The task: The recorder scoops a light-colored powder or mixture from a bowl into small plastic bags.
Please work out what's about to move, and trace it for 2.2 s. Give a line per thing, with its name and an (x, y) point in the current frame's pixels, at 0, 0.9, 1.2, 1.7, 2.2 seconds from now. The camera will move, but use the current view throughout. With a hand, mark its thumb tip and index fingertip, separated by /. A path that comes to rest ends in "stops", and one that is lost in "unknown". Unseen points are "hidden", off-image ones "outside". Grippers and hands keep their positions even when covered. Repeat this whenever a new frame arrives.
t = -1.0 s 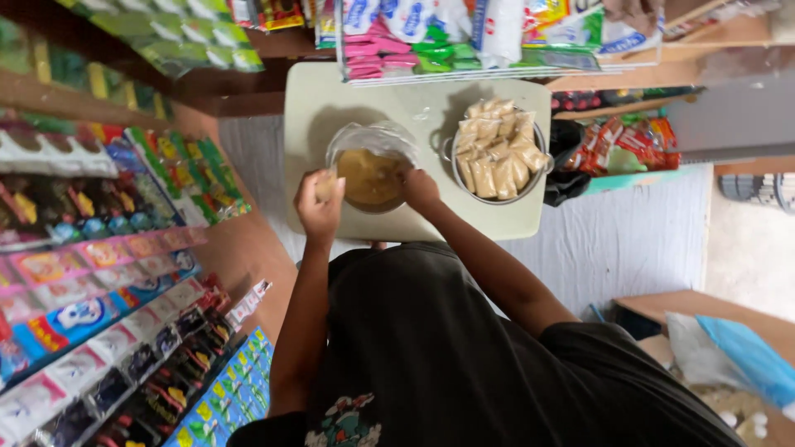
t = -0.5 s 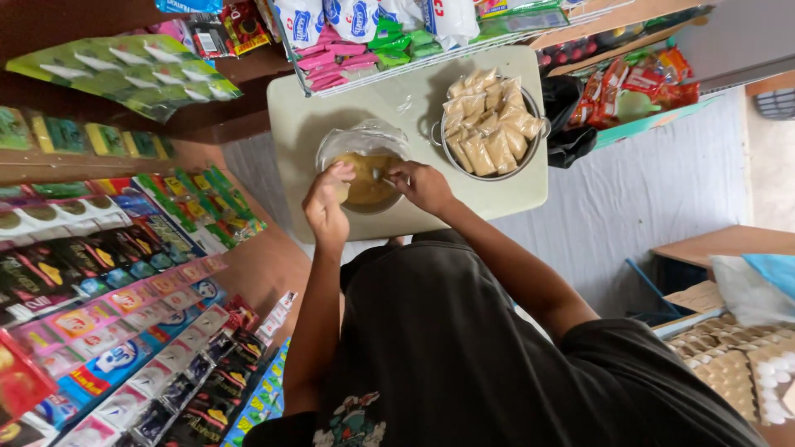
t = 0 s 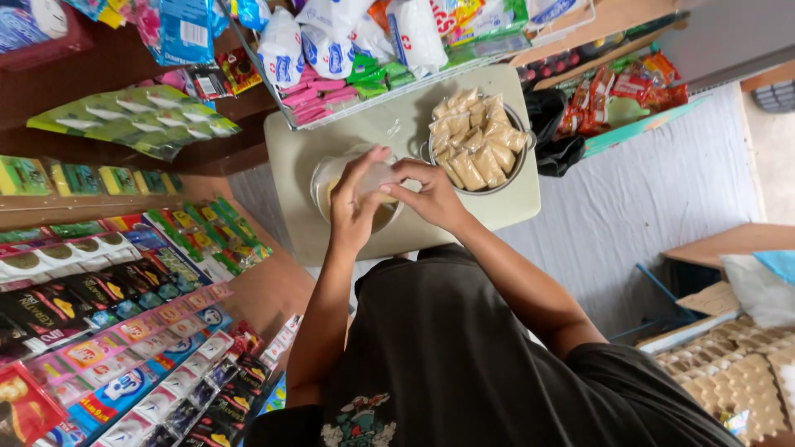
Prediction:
small clear plastic bag of tan powder: (371, 181) (504, 172) (506, 159) (487, 169) (495, 196)
metal spoon: (376, 193) (400, 183) (400, 183) (400, 183) hidden
left hand: (381, 180)/(383, 151) (495, 160)/(499, 150) (521, 173)/(497, 145) (505, 183)/(482, 164) (454, 200)/(477, 184)
right hand: (386, 191)/(389, 183) (518, 142)/(523, 146) (522, 143)/(529, 149) (503, 200)/(489, 165) (525, 184)/(518, 174)

